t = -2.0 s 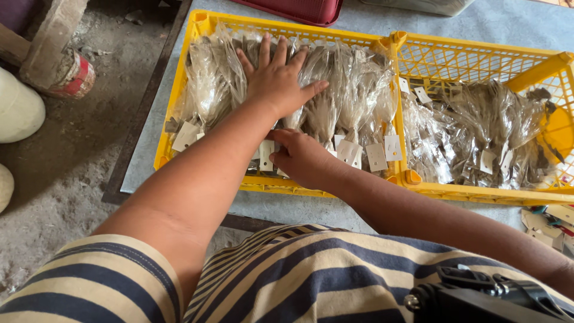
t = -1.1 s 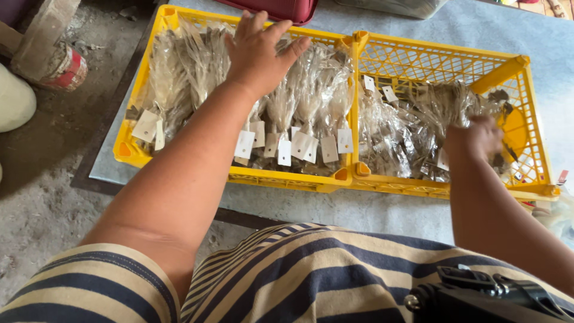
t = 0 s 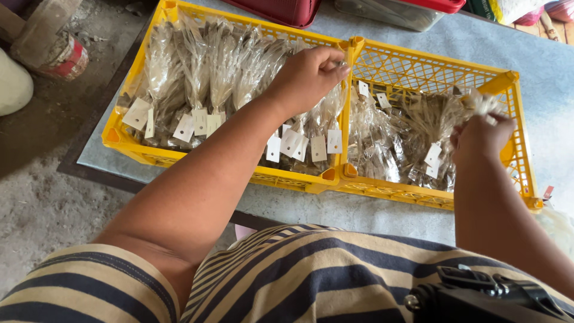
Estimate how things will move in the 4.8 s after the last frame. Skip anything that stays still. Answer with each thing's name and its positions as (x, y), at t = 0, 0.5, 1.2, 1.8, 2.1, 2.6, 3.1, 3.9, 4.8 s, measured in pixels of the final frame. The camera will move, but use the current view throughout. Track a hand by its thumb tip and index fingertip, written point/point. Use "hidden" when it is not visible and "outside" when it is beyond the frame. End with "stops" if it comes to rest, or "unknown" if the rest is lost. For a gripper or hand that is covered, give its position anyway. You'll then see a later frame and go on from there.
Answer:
plastic-wrapped bundle with white tag: (475, 110) (297, 33) (206, 80) (216, 91) (213, 76) stops
plastic-wrapped bundle with white tag: (435, 119) (435, 119) (435, 119) (435, 119) (435, 119) (454, 126) (445, 79) (310, 93) (306, 100)
left hand: (348, 70)/(343, 60) (343, 27)/(328, 22) (244, 7)/outside (269, 73)/(252, 44) (260, 49)/(246, 32) (306, 27)/(302, 25) (396, 70)/(389, 94) (328, 29)/(312, 7) (348, 102)/(336, 65)
right hand: (470, 109)/(481, 111) (308, 87)/(315, 83) (219, 176)/(209, 121) (273, 112)/(264, 96) (402, 96)/(400, 94) (436, 150)/(465, 147) (441, 76)/(456, 75) (286, 149)/(305, 105) (299, 154)/(293, 135)

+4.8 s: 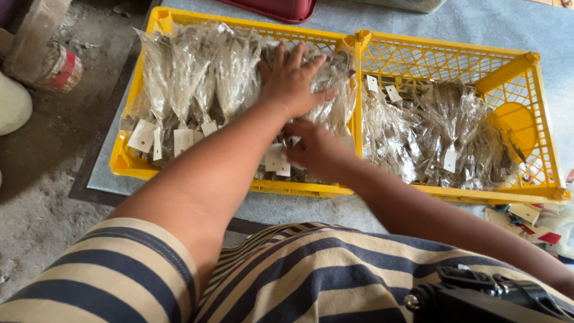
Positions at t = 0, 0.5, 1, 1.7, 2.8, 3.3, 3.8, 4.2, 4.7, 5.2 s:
plastic-wrapped bundle with white tag: (287, 97) (287, 110) stops
plastic-wrapped bundle with white tag: (453, 117) (445, 113) (438, 112) (322, 56) (275, 99) (238, 70) stops
plastic-wrapped bundle with white tag: hidden hidden hidden (464, 121) (464, 121) (464, 121) (459, 112) (456, 112) (438, 27) (327, 86)
left hand: (338, 93)/(323, 54) (340, 45)/(323, 35) (345, 64)/(338, 57) (349, 27)/(341, 37) (323, 95)/(302, 57) (325, 68)/(297, 37) (356, 95)/(354, 82) (327, 92)/(314, 56) (329, 49)/(312, 43) (331, 45)/(306, 13)
right hand: (289, 150)/(283, 131) (424, 137)/(441, 129) (431, 130)/(437, 135) (316, 107)/(321, 94) (268, 164)/(267, 150) (369, 94)/(360, 87) (438, 131)/(452, 140) (440, 131)/(443, 139) (456, 35)/(457, 26) (326, 126)/(335, 100)

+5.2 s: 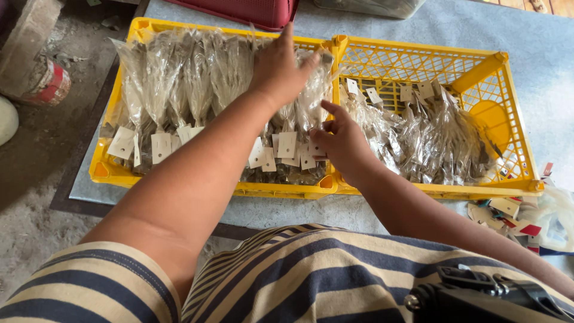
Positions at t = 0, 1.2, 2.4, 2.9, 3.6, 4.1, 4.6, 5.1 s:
plastic-wrapped bundle with white tag: (311, 94) (307, 108) (245, 103) stops
left hand: (315, 54)/(289, 23) (326, 80)/(326, 58) (224, 93)/(176, 49) (226, 97)/(182, 60) (158, 45)/(103, 7) (202, 77)/(162, 35) (177, 28)/(148, 12) (263, 53)/(252, 44)
right hand: (313, 133)/(321, 106) (299, 153)/(295, 136) (224, 110)/(242, 67) (228, 109)/(247, 73) (229, 76)/(251, 45) (216, 90)/(238, 55) (302, 52)/(309, 57) (315, 104)/(312, 97)

